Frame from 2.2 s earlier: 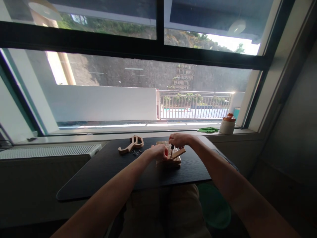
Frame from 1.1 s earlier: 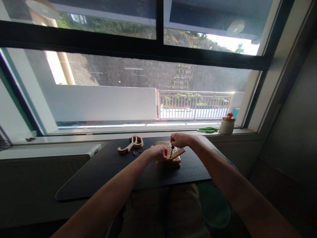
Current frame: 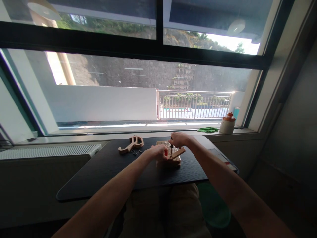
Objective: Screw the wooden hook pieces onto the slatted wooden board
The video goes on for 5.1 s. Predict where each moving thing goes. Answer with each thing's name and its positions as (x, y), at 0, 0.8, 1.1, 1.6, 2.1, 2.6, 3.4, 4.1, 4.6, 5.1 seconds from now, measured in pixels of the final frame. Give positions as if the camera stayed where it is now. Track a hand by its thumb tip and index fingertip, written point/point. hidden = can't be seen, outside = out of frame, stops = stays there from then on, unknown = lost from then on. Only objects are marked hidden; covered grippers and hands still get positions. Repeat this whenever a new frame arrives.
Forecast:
left hand: (168, 159)/(167, 157) (168, 160)/(167, 157) (168, 160)/(167, 157) (168, 160)/(167, 158) (168, 160)/(167, 158) (168, 160)/(167, 158) (169, 160)/(167, 158) (168, 160)/(167, 158) (162, 146)/(161, 142) (169, 168)/(171, 158)

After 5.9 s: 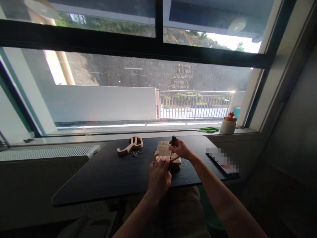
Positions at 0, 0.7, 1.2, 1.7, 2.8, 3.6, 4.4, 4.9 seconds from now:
right hand: (169, 148)/(169, 145) (170, 148)/(169, 148) (169, 148)/(168, 146) (169, 146)/(168, 144) (171, 144)/(171, 138) (172, 140)/(168, 136) (172, 139)/(169, 136) (172, 138)/(171, 138)

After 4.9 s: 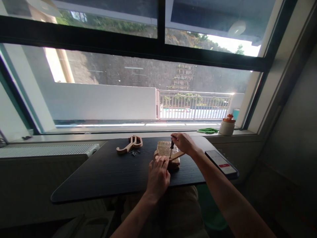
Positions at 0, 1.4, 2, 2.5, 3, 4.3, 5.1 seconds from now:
right hand: (173, 138)/(171, 138) (171, 141)/(168, 140) (169, 140)/(173, 140) (168, 142)/(168, 143) (167, 140)/(171, 141) (171, 139)/(173, 143) (171, 141)/(169, 140)

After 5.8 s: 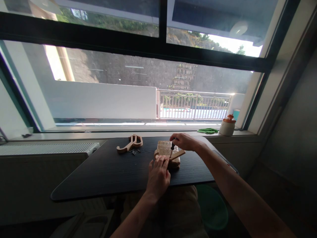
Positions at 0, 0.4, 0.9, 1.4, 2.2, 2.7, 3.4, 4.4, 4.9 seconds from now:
black-handled screwdriver: (173, 146) (173, 146) (172, 146) (171, 147) (172, 147) (176, 149) (169, 159) (166, 160) (169, 163)
slatted wooden board: (168, 153) (168, 153) (168, 153) (168, 153) (168, 153) (170, 153) (162, 148) stops
wooden hook piece: (174, 156) (174, 156) (174, 156) (174, 157) (174, 156) (173, 157) (159, 158) (157, 158) (160, 161)
left hand: (167, 170)/(171, 158) (167, 170)/(171, 158) (167, 170)/(171, 158) (167, 171)/(171, 158) (166, 171)/(170, 159) (162, 153)/(159, 158) (153, 149)/(154, 147) (155, 158)/(154, 151) (158, 160)/(155, 150)
right hand: (174, 141)/(171, 142) (174, 140)/(171, 141) (170, 140)/(173, 142) (169, 143)/(171, 142) (170, 141)/(172, 141) (175, 145)/(177, 146) (172, 160)/(169, 158) (169, 162)/(165, 158) (169, 166)/(168, 162)

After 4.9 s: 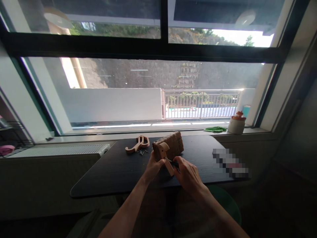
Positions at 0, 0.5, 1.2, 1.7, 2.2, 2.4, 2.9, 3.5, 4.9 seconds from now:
right hand: (175, 166)/(174, 162) (175, 166)/(177, 167) (177, 164)/(178, 161) (173, 162)/(175, 163) (174, 163)/(175, 163) (173, 163)/(174, 163) (170, 161)/(173, 161) stops

